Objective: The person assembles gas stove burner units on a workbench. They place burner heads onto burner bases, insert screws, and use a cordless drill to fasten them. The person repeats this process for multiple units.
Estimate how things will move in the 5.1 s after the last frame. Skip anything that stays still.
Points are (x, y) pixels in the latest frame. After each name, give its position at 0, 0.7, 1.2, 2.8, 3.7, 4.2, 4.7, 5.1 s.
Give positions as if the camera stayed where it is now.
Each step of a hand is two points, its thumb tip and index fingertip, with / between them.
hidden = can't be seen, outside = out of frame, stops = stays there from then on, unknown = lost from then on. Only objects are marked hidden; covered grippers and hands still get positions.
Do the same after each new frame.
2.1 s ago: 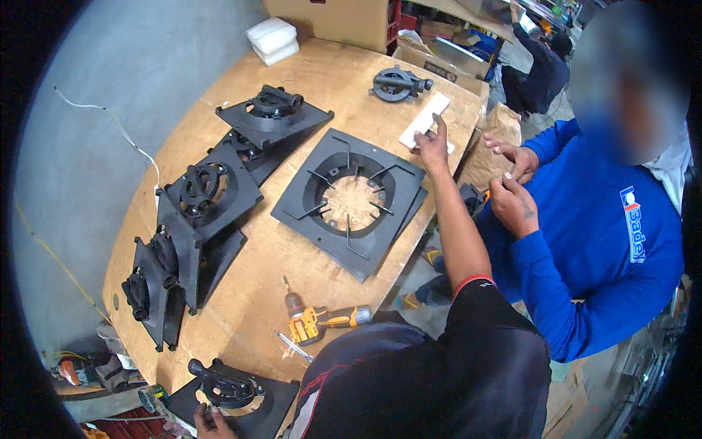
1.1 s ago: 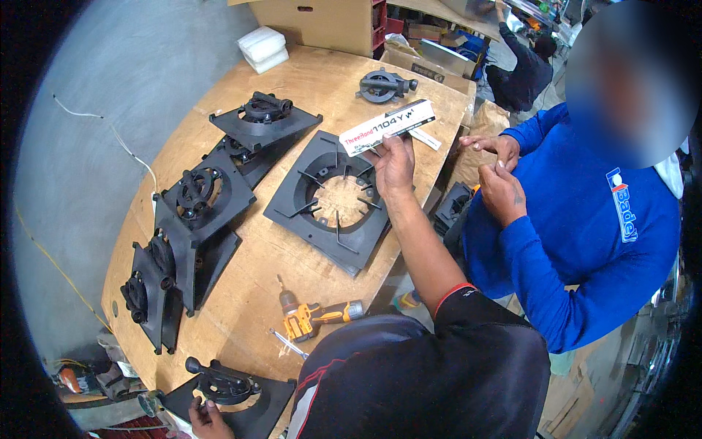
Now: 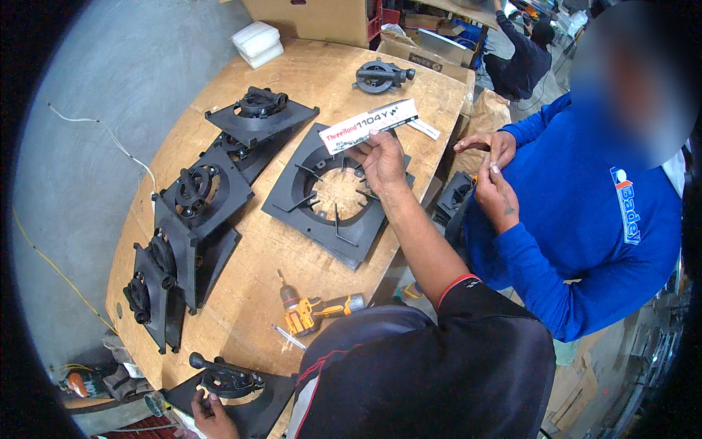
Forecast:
white and red ThreeBond sealant box: (369, 126) (364, 130) (362, 132) (356, 133) (358, 131) (359, 129) (357, 125) (356, 119)
right hand: (372, 134)/(369, 124) (370, 136)/(365, 126) (376, 134)/(363, 128) (367, 136)/(360, 129) (366, 136)/(361, 128) (381, 131)/(362, 128) (380, 126)/(361, 124) (378, 119)/(360, 120)

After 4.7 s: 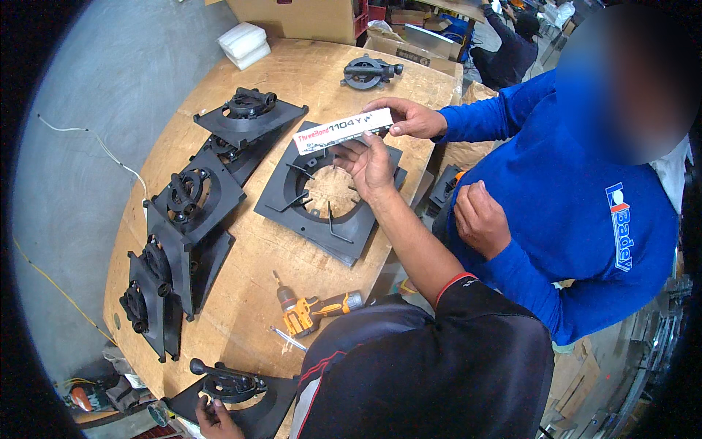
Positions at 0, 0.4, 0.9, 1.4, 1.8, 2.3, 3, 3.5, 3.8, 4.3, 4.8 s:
white and red ThreeBond sealant box: (343, 131) (342, 125) (339, 122) (338, 125) (340, 122) (342, 121) (345, 122) (352, 118) (356, 119) stops
right hand: (367, 132)/(348, 129) (365, 125)/(346, 125) (352, 131)/(343, 122) (351, 131)/(343, 124) (366, 118)/(346, 119) (367, 114)/(348, 115) (338, 142)/(322, 139) (360, 127)/(346, 119) (363, 129)/(352, 117) (366, 128)/(353, 119) (372, 126)/(357, 118)

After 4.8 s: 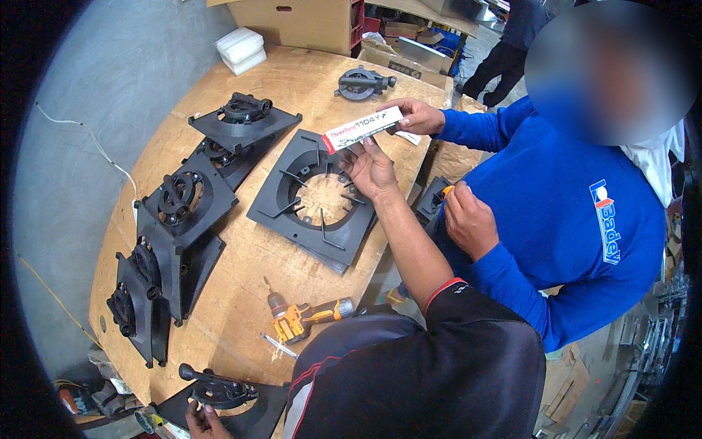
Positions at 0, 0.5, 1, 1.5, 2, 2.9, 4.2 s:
white and red ThreeBond sealant box: (363, 128) (393, 122) (393, 122) (393, 122) (410, 132) (403, 126) (447, 244)
black square burner base with burner head: (223, 406) (224, 402) (223, 401) (224, 402) (222, 396) (220, 396) (219, 390)
left hand: (209, 405)/(192, 398) (212, 406)/(197, 401) (208, 403)/(194, 397) (207, 403)/(193, 397) (208, 402)/(194, 397) (206, 401)/(192, 395) (206, 398)/(184, 384)
right hand: (370, 137)/(355, 130) (370, 137)/(355, 129) (334, 176)/(326, 170) (436, 130)/(422, 131) (420, 125)/(407, 123) (416, 119)/(404, 118) (362, 185)/(358, 189)

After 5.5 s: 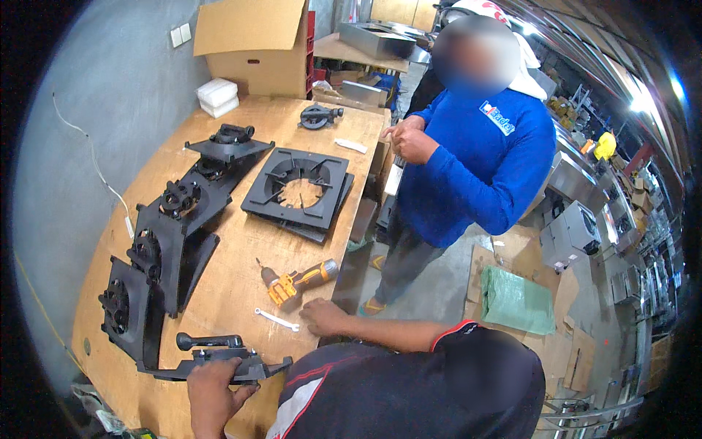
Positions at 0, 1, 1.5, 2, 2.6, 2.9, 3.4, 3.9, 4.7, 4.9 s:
left hand: (256, 393)/(237, 364) (203, 389)/(204, 367) (184, 367)/(178, 353) (180, 357)/(175, 346) (248, 329)/(232, 308) (234, 308)/(239, 286) (213, 302)/(236, 286) (211, 294)/(240, 288) (207, 302)/(241, 312) (215, 300)/(241, 302)
right hand: (311, 326)/(305, 314) (345, 240)/(318, 242) (348, 251)/(335, 249) (334, 300)/(336, 302) (288, 289)/(261, 318) (290, 291)/(236, 306) (269, 342)/(233, 300) (263, 331)/(234, 310) (278, 318)/(234, 320) (279, 309)/(234, 308)

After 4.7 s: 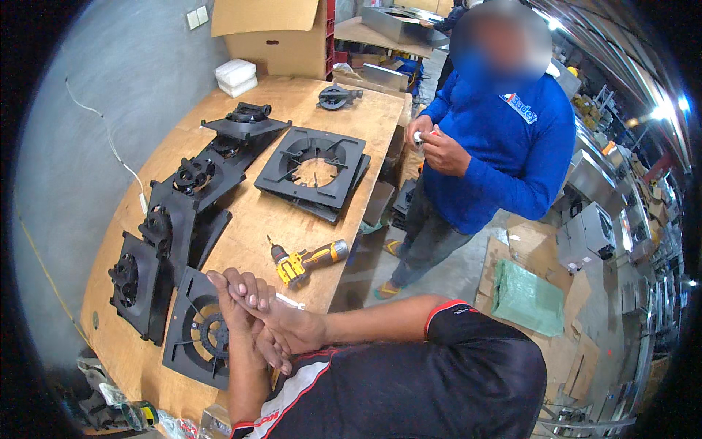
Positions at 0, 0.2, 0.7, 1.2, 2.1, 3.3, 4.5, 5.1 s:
left hand: (208, 277)/(241, 288) (217, 276)/(242, 278) (240, 272)/(251, 258) (236, 260)/(256, 257) (271, 227)/(294, 226) (249, 234)/(269, 225) (351, 193)/(370, 210) (504, 182)/(512, 197)
right hand: (276, 296)/(234, 296) (277, 287)/(235, 284) (289, 266)/(243, 270) (290, 279)/(253, 266) (347, 229)/(277, 235) (303, 264)/(266, 241) (410, 238)/(385, 220) (524, 215)/(511, 190)

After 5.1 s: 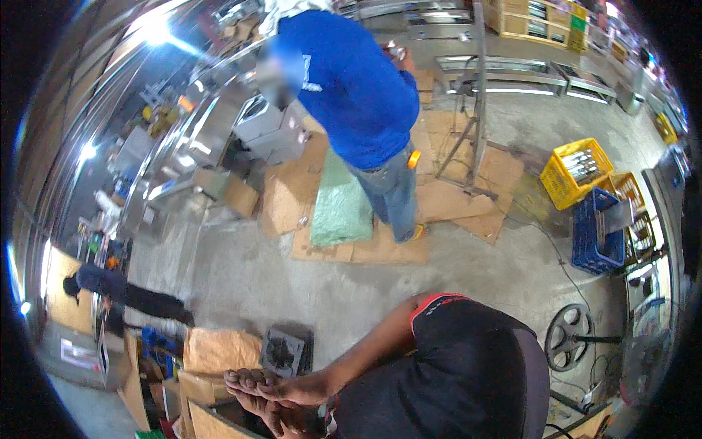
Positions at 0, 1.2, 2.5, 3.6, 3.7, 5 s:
left hand: (228, 393)/(240, 385) (313, 222)/(329, 218) (549, 184)/(560, 191) (557, 169)/(573, 180) (569, 174)/(584, 185) (641, 245)/(644, 262)
right hand: (255, 380)/(232, 383) (335, 262)/(315, 227) (573, 238)/(551, 185) (582, 212)/(557, 182) (593, 218)/(569, 184) (641, 283)/(640, 248)

